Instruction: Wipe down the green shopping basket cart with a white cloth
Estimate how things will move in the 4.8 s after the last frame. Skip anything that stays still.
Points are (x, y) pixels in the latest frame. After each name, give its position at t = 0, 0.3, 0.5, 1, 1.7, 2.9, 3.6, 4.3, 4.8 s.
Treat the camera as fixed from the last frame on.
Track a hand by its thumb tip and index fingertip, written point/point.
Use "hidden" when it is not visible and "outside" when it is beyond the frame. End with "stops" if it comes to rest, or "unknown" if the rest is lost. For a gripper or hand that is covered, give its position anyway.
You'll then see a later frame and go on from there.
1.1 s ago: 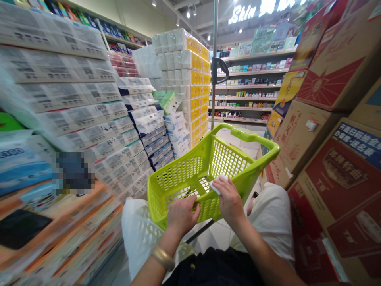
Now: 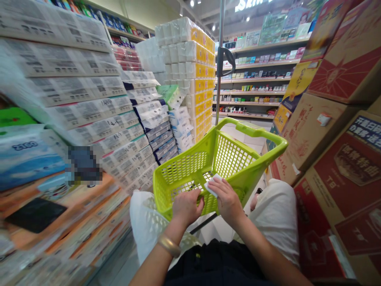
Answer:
white cloth: (213, 184) (223, 177) (219, 182) (221, 179) (229, 174) (240, 171) (249, 169) (242, 172) (243, 173)
left hand: (201, 198)/(200, 198) (201, 198)/(200, 199) (201, 198)/(199, 199) (199, 197)/(198, 198) (190, 188)/(190, 188) (210, 197)/(212, 183) (203, 193)/(205, 183) stops
right hand: (222, 191)/(209, 185) (228, 186)/(216, 178) (226, 188)/(213, 181) (227, 184)/(215, 178) (234, 182)/(222, 173) (246, 179)/(232, 171) (252, 177)/(239, 167) (247, 181)/(233, 171) (250, 181)/(236, 172)

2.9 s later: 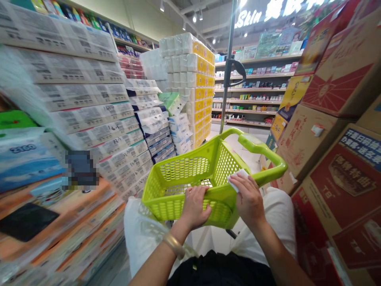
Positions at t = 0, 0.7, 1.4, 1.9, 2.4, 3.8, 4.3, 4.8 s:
white cloth: (238, 179) (247, 177) (239, 180) (241, 181) (234, 183) (252, 178) (253, 179) (256, 179)
left hand: (207, 206)/(210, 191) (201, 201)/(203, 191) (202, 201)/(204, 191) (201, 201)/(203, 191) (213, 197)/(211, 181) (224, 206)/(225, 186) stops
right hand: (243, 188)/(230, 178) (250, 186)/(236, 175) (245, 189)/(231, 179) (248, 190)/(234, 180) (239, 193)/(224, 184) (257, 189)/(242, 178) (258, 190)/(243, 179) (261, 190)/(246, 179)

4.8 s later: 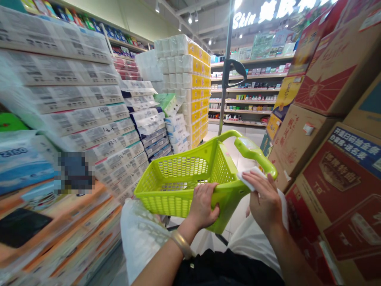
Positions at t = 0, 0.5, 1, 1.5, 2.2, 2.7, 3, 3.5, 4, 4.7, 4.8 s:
green shopping basket cart: (202, 181) (202, 181) (203, 182) (202, 182) (201, 181) (202, 181) (204, 180) (205, 179) (203, 176) (200, 170) (200, 171)
white cloth: (250, 177) (253, 176) (256, 176) (261, 173) (249, 179) (266, 174) (263, 177) (264, 180) (257, 183) (238, 178) (236, 180)
left hand: (217, 205)/(219, 186) (216, 205)/(218, 186) (216, 205)/(218, 186) (215, 206)/(218, 186) (214, 204)/(217, 186) (212, 200)/(214, 189) (207, 196)/(209, 188) (208, 192)/(208, 188) (199, 181)/(198, 186) (230, 191)/(228, 191) (236, 194)/(229, 193)
right hand: (254, 188)/(240, 178) (257, 186)/(243, 176) (259, 186)/(245, 176) (263, 184)/(250, 174) (256, 187)/(242, 179) (266, 178)/(259, 172) (264, 182)/(257, 175) (265, 184)/(258, 177) (259, 187)/(251, 181) (242, 188)/(233, 180) (241, 188)/(230, 181)

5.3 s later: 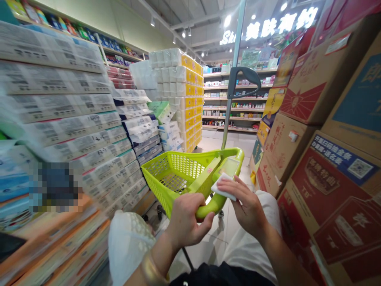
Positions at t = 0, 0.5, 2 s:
green shopping basket cart: (192, 180) (187, 179) (183, 177)
white cloth: (223, 186) (202, 184) (201, 174)
left hand: (212, 211)/(203, 215) (206, 212)/(197, 202) (193, 204)/(189, 199)
right hand: (231, 192)/(219, 187) (209, 191)/(193, 185) (205, 176)/(193, 176)

